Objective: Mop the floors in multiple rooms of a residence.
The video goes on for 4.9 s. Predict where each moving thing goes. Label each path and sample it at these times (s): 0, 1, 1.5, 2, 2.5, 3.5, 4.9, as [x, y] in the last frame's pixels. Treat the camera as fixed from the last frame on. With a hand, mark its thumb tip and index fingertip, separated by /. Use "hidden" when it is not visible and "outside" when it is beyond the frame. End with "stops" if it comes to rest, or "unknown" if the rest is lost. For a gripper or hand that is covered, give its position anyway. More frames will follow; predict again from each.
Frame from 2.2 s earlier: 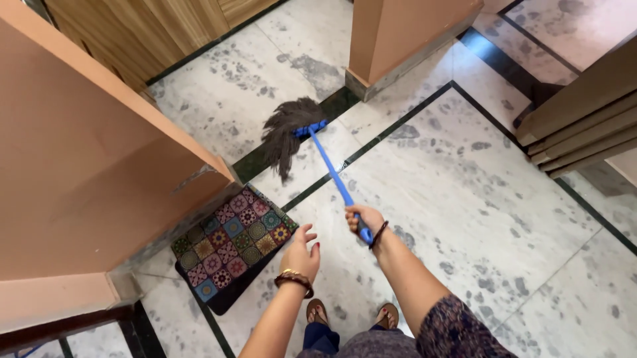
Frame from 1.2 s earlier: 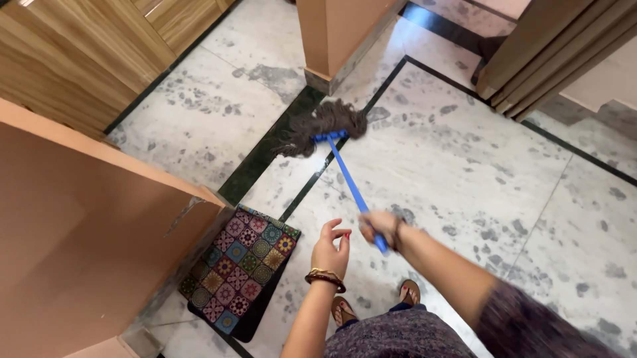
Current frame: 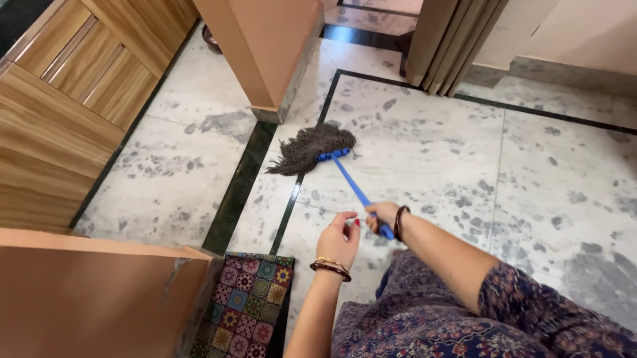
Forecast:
string mop with blue handle: [346, 176] [309, 70] [346, 22] [358, 36] [348, 52] [375, 40] outside
left hand: [355, 224]/[353, 216] [308, 100]/[305, 93] [324, 81]/[322, 75] [334, 73]/[332, 67] [349, 74]/[349, 72] [362, 93]/[360, 103] [389, 73]/[385, 78]
right hand: [365, 208]/[369, 215] [314, 106]/[317, 115] [359, 54]/[363, 61] [371, 92]/[371, 100] [347, 91]/[340, 91] [360, 107]/[354, 115] [412, 67]/[415, 69]

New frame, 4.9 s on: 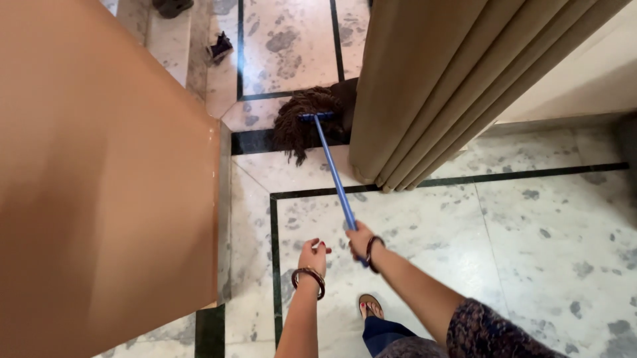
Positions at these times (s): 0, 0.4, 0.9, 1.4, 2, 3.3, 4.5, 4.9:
string mop with blue handle: [327, 154] [326, 186] [333, 227] [348, 299] outside [321, 181] outside [339, 335]
left hand: [321, 242]/[317, 240] [331, 244]/[323, 245] [361, 275]/[351, 268] [350, 336]/[351, 327] outside [270, 316]/[274, 307] outside outside
right hand: [346, 231]/[348, 226] [343, 268]/[342, 266] [358, 302]/[359, 307] outside outside [345, 242]/[346, 238] outside outside

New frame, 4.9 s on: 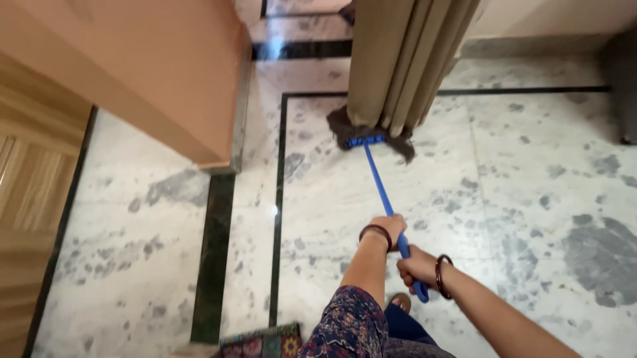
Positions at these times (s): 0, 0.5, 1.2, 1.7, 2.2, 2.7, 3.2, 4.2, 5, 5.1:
string mop with blue handle: [375, 174] [311, 208] [309, 168] [434, 119] [420, 123] [313, 109] [373, 104] outside outside outside
left hand: [406, 230]/[404, 232] [372, 255]/[363, 255] [356, 184]/[351, 188] [452, 177]/[448, 173] [423, 173]/[416, 173] [349, 143]/[343, 147] [421, 135]/[413, 142] outside outside outside
right hand: [398, 268]/[390, 251] [372, 291]/[373, 283] [382, 198]/[386, 200] [475, 189]/[478, 196] [406, 193]/[413, 197] [338, 167]/[341, 170] [433, 143]/[432, 150] outside outside outside

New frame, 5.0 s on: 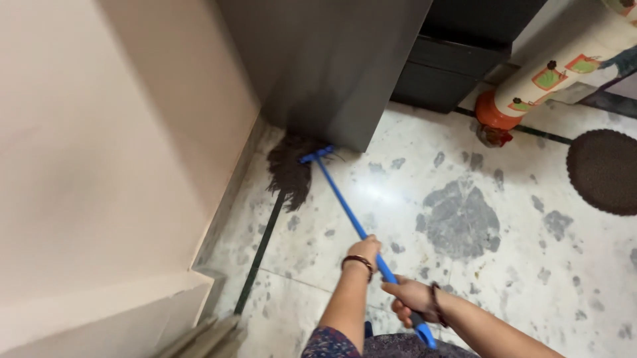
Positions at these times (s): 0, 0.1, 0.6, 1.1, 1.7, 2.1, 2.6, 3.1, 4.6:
string mop with blue handle: [334, 189] [323, 183] [353, 189] [482, 275] [509, 227] [473, 179] [453, 233] [466, 165] [535, 291]
left hand: [374, 259]/[377, 253] [362, 248]/[366, 244] [387, 245]/[386, 244] outside [501, 290]/[503, 271] [444, 264]/[447, 245] [428, 265]/[434, 250] [434, 246]/[437, 232] [541, 349]/[544, 341]
right hand: [383, 286]/[382, 282] [371, 274]/[369, 273] [403, 275]/[394, 278] outside [517, 295]/[504, 298] [464, 225]/[458, 232] [441, 322]/[431, 333] [455, 212]/[454, 221] [547, 352]/[544, 355]

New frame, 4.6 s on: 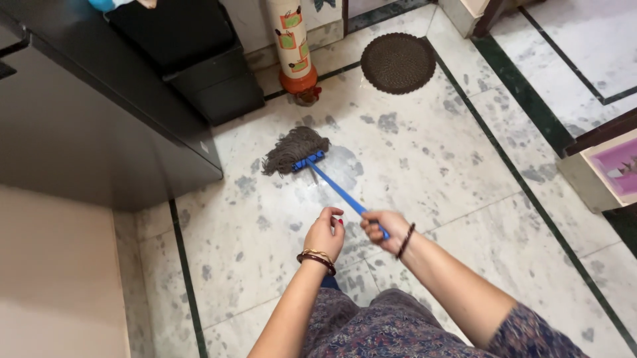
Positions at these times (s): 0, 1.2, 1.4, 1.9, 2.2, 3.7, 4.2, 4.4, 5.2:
string mop with blue handle: [331, 183] [355, 169] [393, 191] [428, 243] [371, 252] [175, 353] [301, 233] [320, 250] outside
left hand: [338, 220]/[339, 213] [337, 232]/[337, 224] [374, 258]/[373, 248] [413, 304]/[418, 277] [410, 314]/[401, 308] [260, 316]/[262, 319] [338, 255]/[339, 249] [359, 273]/[357, 267] outside
right hand: [365, 215]/[366, 218] [405, 207]/[402, 209] [452, 235]/[442, 236] [440, 308]/[441, 313] [407, 344]/[416, 345] [266, 338]/[273, 339] [362, 281]/[370, 289] [367, 303]/[375, 307] outside

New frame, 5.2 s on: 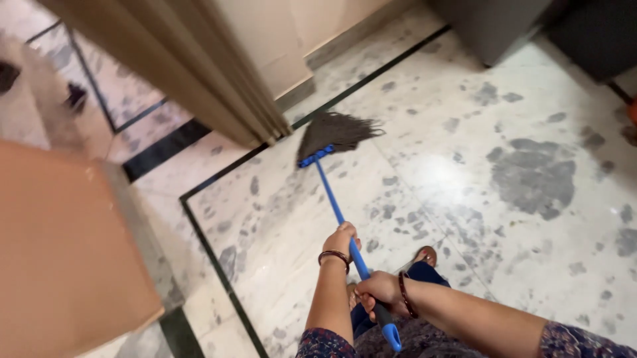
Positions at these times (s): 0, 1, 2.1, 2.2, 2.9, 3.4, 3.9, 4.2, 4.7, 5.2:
string mop with blue handle: [327, 189] [275, 231] [587, 324] [588, 322] [376, 240] [236, 254] [218, 351] outside [309, 291] [526, 331]
left hand: [354, 233]/[353, 235] [330, 238]/[329, 244] [538, 357]/outside outside [394, 289]/[396, 292] [289, 289]/[287, 286] [294, 338]/[287, 342] [303, 332]/[300, 341] [370, 308]/[371, 306] outside
right hand: [353, 289]/[360, 293] [355, 264]/[359, 274] outside outside [394, 357]/outside [299, 345]/[303, 349] outside outside outside outside

